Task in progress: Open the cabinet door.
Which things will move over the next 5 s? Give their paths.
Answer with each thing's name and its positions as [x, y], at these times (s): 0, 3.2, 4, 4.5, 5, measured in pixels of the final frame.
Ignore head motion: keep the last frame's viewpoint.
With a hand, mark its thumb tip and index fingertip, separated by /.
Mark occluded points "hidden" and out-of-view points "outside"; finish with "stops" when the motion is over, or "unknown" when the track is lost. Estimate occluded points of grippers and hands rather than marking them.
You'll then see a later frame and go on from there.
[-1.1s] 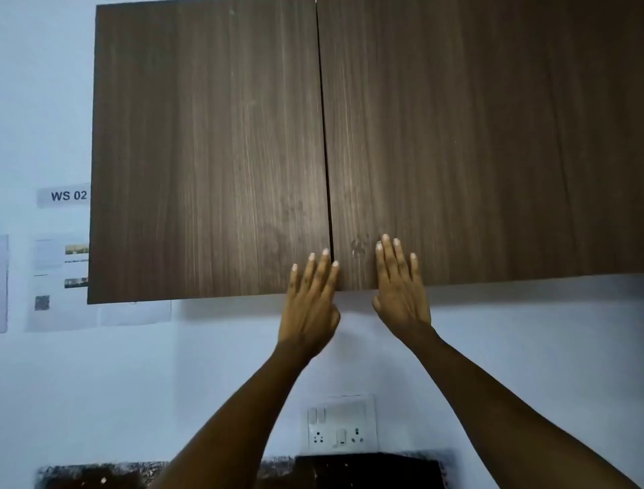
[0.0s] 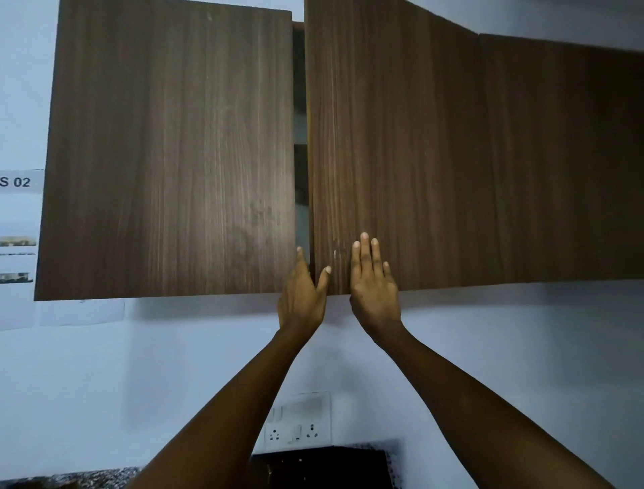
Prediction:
right-hinged brown wooden cabinet door: [402, 151] [544, 147] stops
left-hinged brown wooden cabinet door: [171, 151] [171, 151] [171, 151] [172, 160] [162, 139]
left hand: [328, 265]/[305, 245] [524, 325]/[527, 307] [292, 304]/[285, 273] [288, 322]/[278, 285] [278, 341]/[262, 285]
right hand: [361, 299]/[362, 248] [540, 326]/[530, 335] [296, 255]/[294, 266] [288, 252]/[281, 260] [274, 247]/[274, 254]

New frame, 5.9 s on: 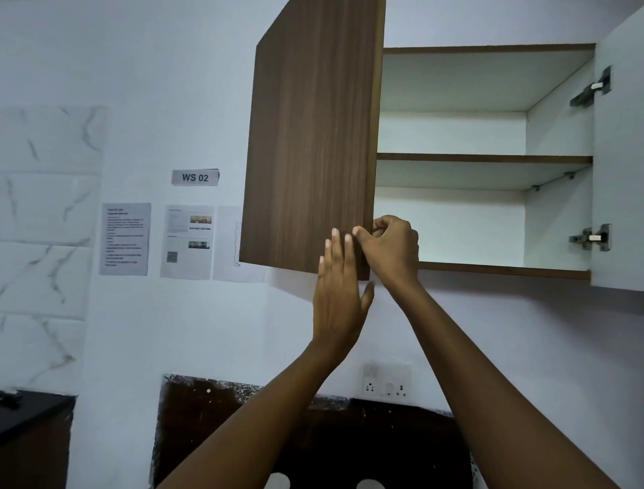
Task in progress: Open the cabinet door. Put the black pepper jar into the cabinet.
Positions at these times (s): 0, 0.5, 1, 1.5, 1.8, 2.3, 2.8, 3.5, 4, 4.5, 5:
left-hinged brown wooden cabinet door: [314, 136] [253, 131] [189, 134] [175, 136] [178, 221] stops
left hand: [374, 278]/[347, 235] [252, 265]/[218, 217] [118, 253]/[96, 213] [74, 249]/[54, 214] [93, 285]/[99, 268] [169, 439]/[185, 428] outside outside outside outside outside
right hand: [360, 223]/[367, 234] [215, 210]/[243, 207] [81, 209]/[134, 203] [47, 212]/[108, 204] [89, 233]/[130, 225] [184, 424]/[190, 415] outside outside outside outside outside

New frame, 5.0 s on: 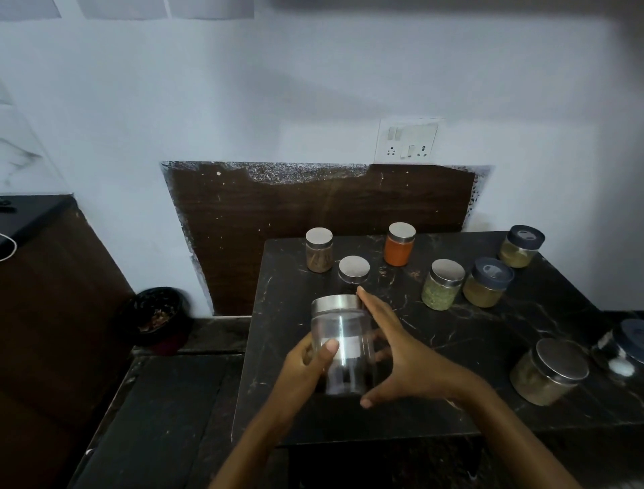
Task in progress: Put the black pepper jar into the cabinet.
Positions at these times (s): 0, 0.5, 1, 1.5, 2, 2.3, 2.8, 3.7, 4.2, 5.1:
black pepper jar with steel lid: [341, 345] [344, 337] [346, 336] [344, 337] [342, 335] [345, 340] [344, 325] [423, 76] outside outside
left hand: [338, 346]/[344, 332] [336, 323]/[330, 306] [328, 309]/[329, 310] [339, 335]/[345, 324] [326, 308]/[342, 312] [317, 307]/[347, 316] [320, 285]/[347, 292] [379, 61]/[390, 80] outside [303, 13]/outside
right hand: [360, 398]/[361, 286] [351, 397]/[363, 278] [348, 393]/[361, 279] [358, 393]/[365, 280] [359, 397]/[372, 274] [360, 399]/[370, 278] [355, 384]/[364, 261] [413, 113]/[419, 57] outside outside

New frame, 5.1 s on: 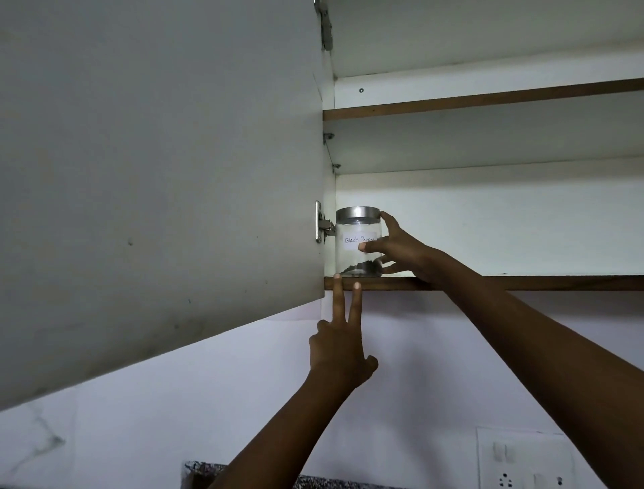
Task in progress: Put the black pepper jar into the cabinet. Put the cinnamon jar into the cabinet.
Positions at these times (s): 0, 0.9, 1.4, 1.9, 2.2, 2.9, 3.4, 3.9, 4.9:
left hand: [377, 353]/[359, 280] outside unknown
right hand: [358, 246]/[372, 213] outside unknown

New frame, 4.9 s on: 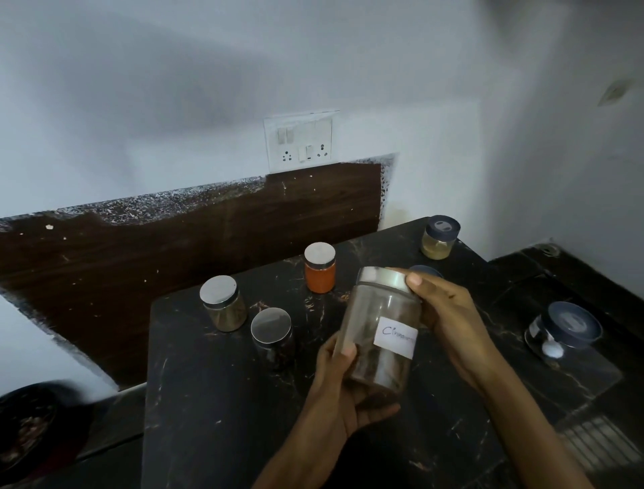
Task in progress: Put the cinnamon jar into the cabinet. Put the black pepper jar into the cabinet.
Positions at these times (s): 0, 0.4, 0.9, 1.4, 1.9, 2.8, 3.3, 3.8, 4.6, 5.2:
cinnamon jar with steel lid: [381, 331] [379, 324] [334, 230] outside outside outside outside stops
left hand: [369, 352]/[362, 330] [385, 373]/[360, 324] [347, 273]/[330, 247] outside outside outside outside [374, 52]/[384, 40] [509, 319]/[511, 321] [496, 318]/[497, 315]
right hand: [408, 277]/[388, 268] [399, 276]/[386, 260] [361, 206]/[369, 174] outside outside outside outside [404, 20]/[402, 5] [566, 330]/[576, 306] [553, 328]/[570, 305]

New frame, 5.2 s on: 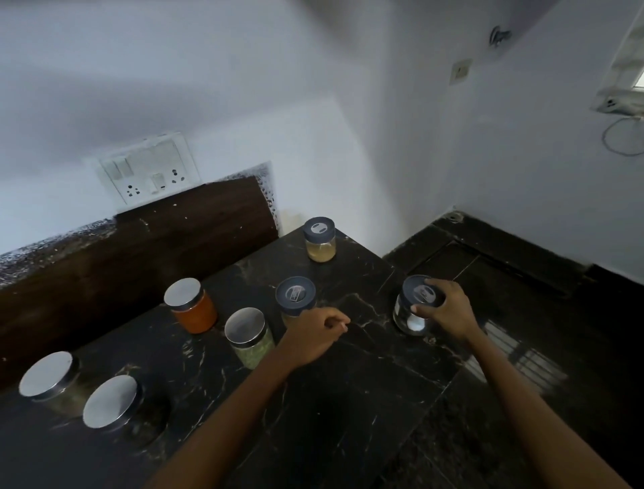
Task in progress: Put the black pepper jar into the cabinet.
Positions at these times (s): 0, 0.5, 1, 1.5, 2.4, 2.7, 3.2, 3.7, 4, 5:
black pepper jar with dark gray lid: [418, 305] [304, 311] [158, 354] [108, 360] [60, 319] outside outside outside outside outside
left hand: [344, 322]/[349, 317] [302, 349]/[270, 292] [125, 416]/[161, 352] [113, 424]/[79, 363] [101, 371]/[17, 328] [5, 240]/outside outside unknown
right hand: [413, 310]/[426, 283] [323, 279]/[312, 274] [181, 296]/[171, 301] [163, 304]/[144, 304] [87, 265]/[109, 241] outside unknown

